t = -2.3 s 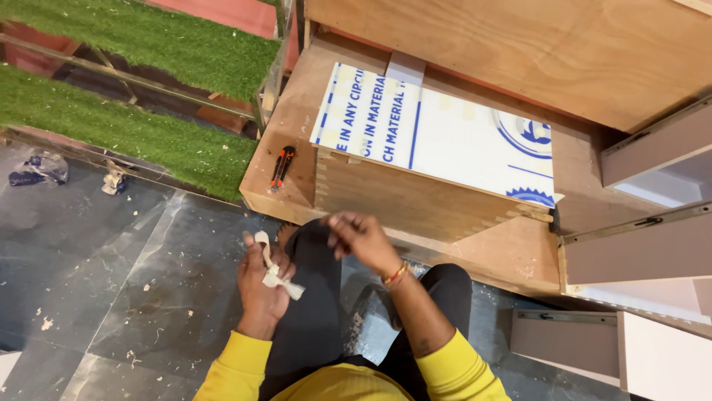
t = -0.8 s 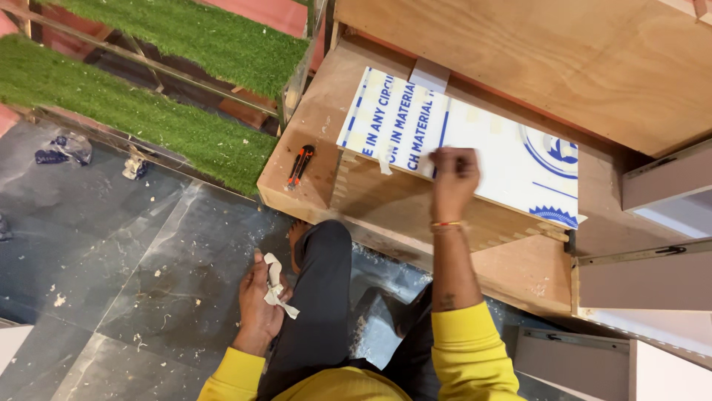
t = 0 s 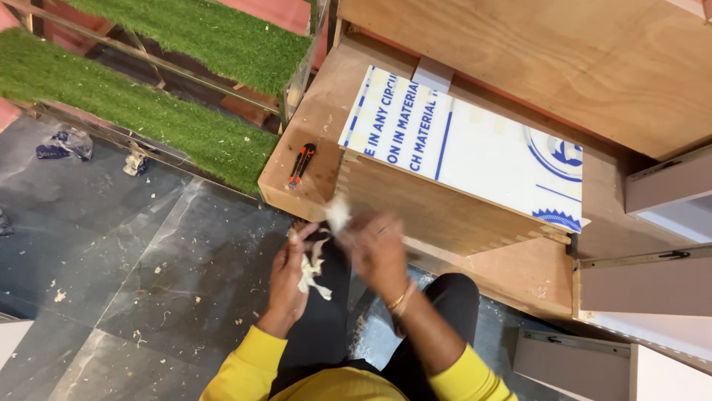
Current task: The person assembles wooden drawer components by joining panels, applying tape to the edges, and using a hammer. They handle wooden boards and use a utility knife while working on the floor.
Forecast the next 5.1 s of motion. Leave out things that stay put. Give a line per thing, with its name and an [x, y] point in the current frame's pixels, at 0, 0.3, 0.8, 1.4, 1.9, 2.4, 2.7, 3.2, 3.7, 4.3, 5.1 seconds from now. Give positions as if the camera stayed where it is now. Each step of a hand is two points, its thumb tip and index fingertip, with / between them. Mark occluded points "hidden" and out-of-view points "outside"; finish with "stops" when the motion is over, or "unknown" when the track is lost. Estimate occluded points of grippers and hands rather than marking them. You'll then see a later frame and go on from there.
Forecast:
crumpled wad of masking tape: [310, 271] [317, 250] [338, 179] [347, 180] [339, 171] [347, 177] [344, 176] [348, 139] [335, 127] [300, 107] [327, 123]
left hand: [294, 238]/[314, 234] [306, 220]/[319, 226] [341, 172]/[334, 150] [350, 173]/[344, 159] [343, 160]/[338, 155] [352, 170]/[349, 164] [352, 159]/[343, 162] [356, 136]/[353, 126] [353, 128]/[341, 116] [289, 90]/[285, 86] [346, 116]/[339, 123]
right hand: [359, 233]/[360, 228] [335, 294]/[339, 259] [419, 323]/[425, 310] [420, 323]/[426, 312] [420, 322]/[426, 311] [419, 321]/[427, 310] [420, 321]/[427, 309] stops

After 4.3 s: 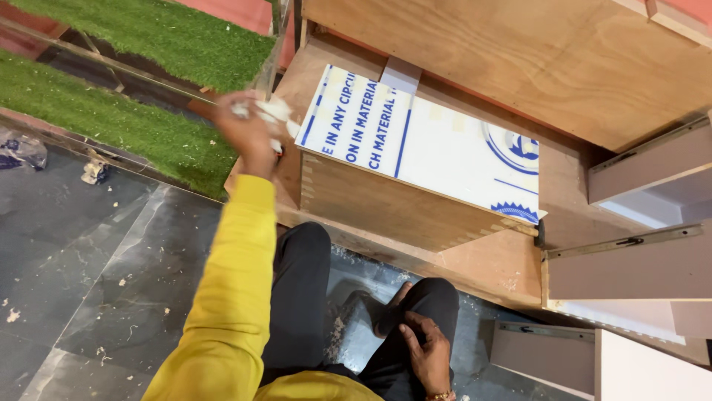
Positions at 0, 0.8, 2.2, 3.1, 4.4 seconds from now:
wooden drawer with blue-printed white front: [417, 162] [417, 162] [445, 145] [457, 155] [458, 162]
crumpled wad of masking tape: [265, 113] [295, 128] hidden [360, 213] [333, 315]
left hand: [252, 95]/[248, 91] [314, 120]/[308, 127] [367, 77]/[353, 63] [363, 188]/[356, 183] [344, 270]/[352, 281]
right hand: [403, 325]/[409, 314] [404, 325]/[410, 314] [434, 187]/[454, 189] [493, 165]/[496, 150] [461, 231]/[451, 212]

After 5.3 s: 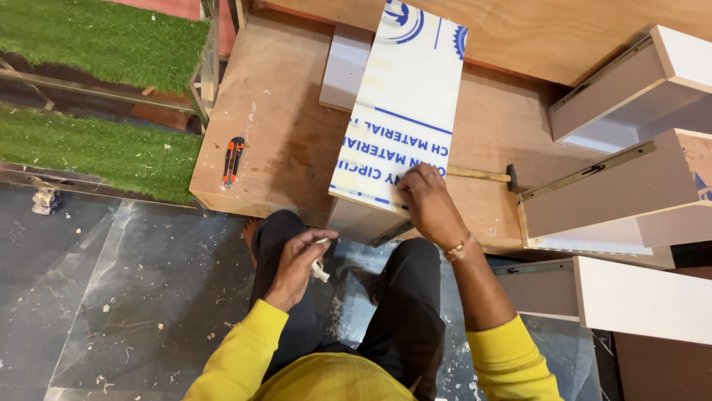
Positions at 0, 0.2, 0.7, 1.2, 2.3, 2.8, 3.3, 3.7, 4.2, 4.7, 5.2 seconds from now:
crumpled wad of masking tape: [319, 265] [321, 251] [317, 250] [337, 268] [301, 287] [299, 287] [290, 276] [296, 258] [293, 261] [293, 253] [286, 284]
left hand: [327, 247]/[334, 237] [335, 242]/[337, 234] [312, 242]/[316, 224] [338, 259]/[341, 248] [302, 256]/[309, 272] [298, 256]/[306, 273] [282, 250]/[294, 257] [305, 250]/[305, 240] [304, 253]/[311, 243] [294, 244]/[298, 229] [285, 258]/[295, 267]
right hand: [403, 192]/[401, 183] [401, 195]/[402, 186] [382, 252]/[377, 234] [363, 244]/[358, 233] [368, 183]/[365, 175] [368, 179]/[368, 173] [371, 206]/[366, 200] [350, 251]/[347, 231] [350, 221]/[341, 220] [344, 193]/[336, 187] [348, 174]/[332, 160]

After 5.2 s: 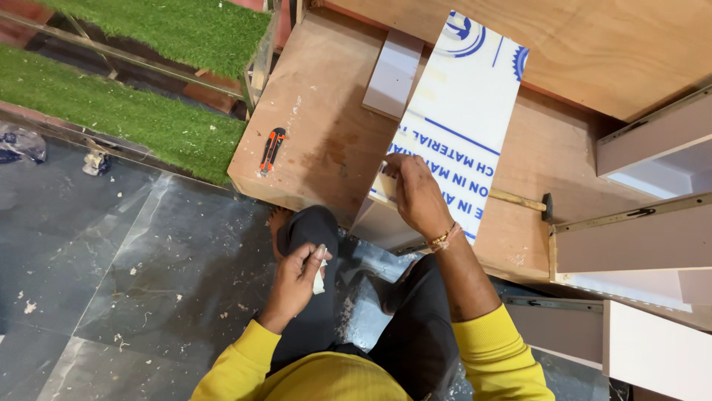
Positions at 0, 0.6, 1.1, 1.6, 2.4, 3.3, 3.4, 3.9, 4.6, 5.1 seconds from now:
wooden drawer with blue-printed white front: [445, 136] [445, 136] [445, 136] [445, 136] [456, 136] [437, 142] [427, 141] [416, 136] [428, 137] [428, 137]
crumpled wad of masking tape: [319, 275] [315, 261] [320, 248] [331, 229] [397, 99] [401, 148] [401, 153] [403, 181] [353, 303] [356, 298]
left hand: [323, 250]/[330, 261] [308, 244]/[322, 246] [308, 246]/[318, 220] [330, 246]/[323, 200] [410, 76]/[398, 95] [420, 144]/[414, 154] [426, 149]/[415, 163] [428, 178]/[423, 184] [361, 291]/[368, 293] [366, 291]/[370, 283]
right hand: [400, 180]/[387, 164] [393, 185]/[395, 173] [375, 234]/[374, 225] [337, 291]/[331, 251] [445, 258]/[445, 239] [546, 218]/[536, 201] [542, 200]/[540, 183] [563, 183]/[571, 166] [547, 207]/[549, 189] [540, 212]/[549, 191]

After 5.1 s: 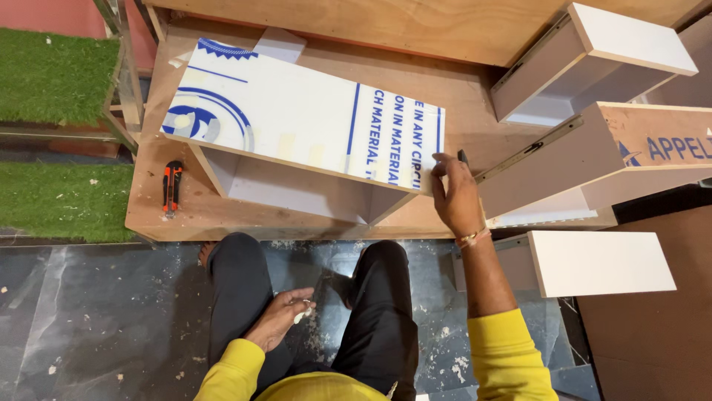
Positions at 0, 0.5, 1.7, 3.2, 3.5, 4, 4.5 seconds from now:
crumpled wad of masking tape: [300, 314] [301, 306] [303, 304] [305, 301] [297, 288] [305, 291] [304, 291]
left hand: [307, 304]/[312, 294] [306, 288]/[316, 300] [313, 296]/[316, 289] [309, 284]/[316, 276] [291, 273]/[303, 270] [300, 285]/[305, 274] [303, 283]/[307, 267]
right hand: [435, 178]/[436, 157] [439, 174]/[441, 164] [331, 291]/[326, 287] [410, 180]/[414, 178] [394, 217]/[392, 204] [319, 278]/[313, 276] [397, 165]/[392, 144]

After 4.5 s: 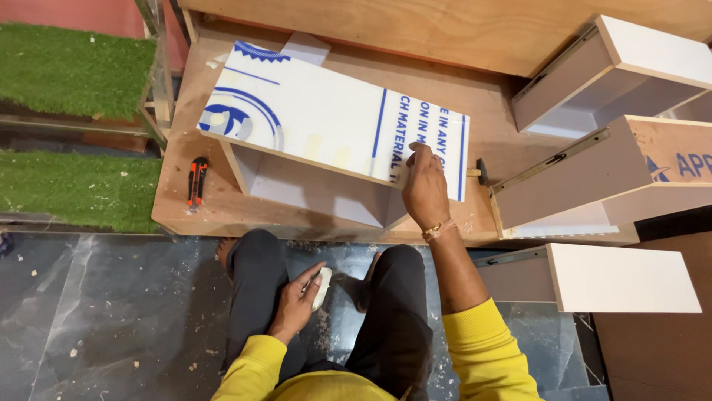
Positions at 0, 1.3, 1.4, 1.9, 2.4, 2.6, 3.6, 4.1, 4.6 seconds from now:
crumpled wad of masking tape: [320, 287] [307, 274] [304, 267] [309, 280] [311, 282] [315, 287] [313, 287] [312, 284] [301, 271]
left hand: [319, 280]/[324, 264] [298, 266]/[307, 261] [293, 269]/[297, 255] [302, 272]/[310, 266] [310, 274]/[315, 274] [311, 276]/[315, 269] [311, 275]/[315, 258] [307, 271]/[317, 262] [284, 267]/[295, 251]
right hand: [418, 167]/[415, 146] [383, 220]/[381, 199] [361, 240]/[362, 222] [361, 210]/[355, 212] [342, 248]/[336, 238] [390, 176]/[386, 161] [383, 158]/[385, 158] [373, 181]/[374, 178] [365, 227]/[359, 209]

